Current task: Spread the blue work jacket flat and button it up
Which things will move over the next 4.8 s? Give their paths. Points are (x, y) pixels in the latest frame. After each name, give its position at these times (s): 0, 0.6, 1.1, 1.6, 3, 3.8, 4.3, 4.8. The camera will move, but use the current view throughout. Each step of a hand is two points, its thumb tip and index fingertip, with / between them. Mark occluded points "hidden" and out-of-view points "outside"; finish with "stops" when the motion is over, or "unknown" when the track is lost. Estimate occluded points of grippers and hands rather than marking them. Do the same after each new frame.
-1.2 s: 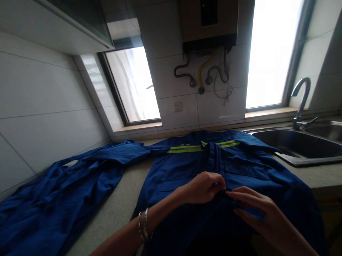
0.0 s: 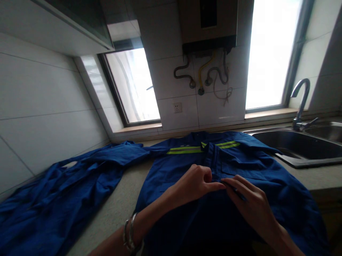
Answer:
blue work jacket with reflective stripes: (220, 185) (219, 186) (219, 186) (220, 186) (221, 181) (223, 182) (212, 172) hidden
left hand: (224, 186)/(211, 187) (219, 192)/(212, 201) (216, 192)/(209, 194) unknown
right hand: (228, 189)/(221, 182) (227, 189)/(217, 177) (225, 193)/(218, 185) (227, 197)/(222, 192) (224, 189)/(221, 187) (233, 175)/(233, 179) (223, 165)/(216, 164) unknown

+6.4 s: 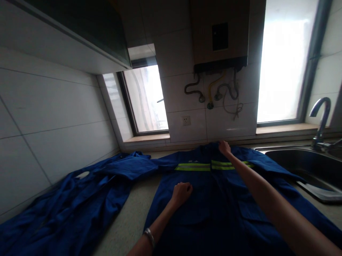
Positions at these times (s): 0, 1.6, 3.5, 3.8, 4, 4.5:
blue work jacket with reflective stripes: (219, 196) hidden (159, 200) (132, 196) (134, 198) (140, 203)
right hand: (220, 144)/(219, 144) (263, 32)/(258, 44) (225, 147)/(226, 149) (196, 159)/(197, 161) unknown

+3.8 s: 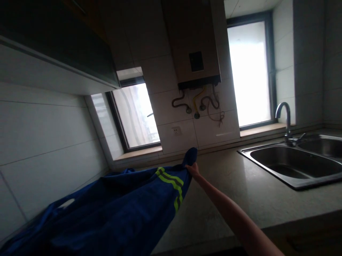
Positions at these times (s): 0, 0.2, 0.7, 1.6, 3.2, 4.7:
blue work jacket with reflective stripes: (126, 213) (128, 216) (135, 220) (108, 227) (123, 226) (183, 214)

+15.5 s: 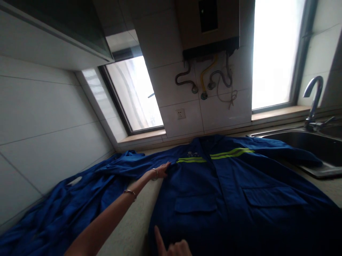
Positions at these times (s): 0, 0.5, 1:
left hand: (165, 175)/(171, 162) (161, 171)/(167, 165) (156, 172)/(165, 166)

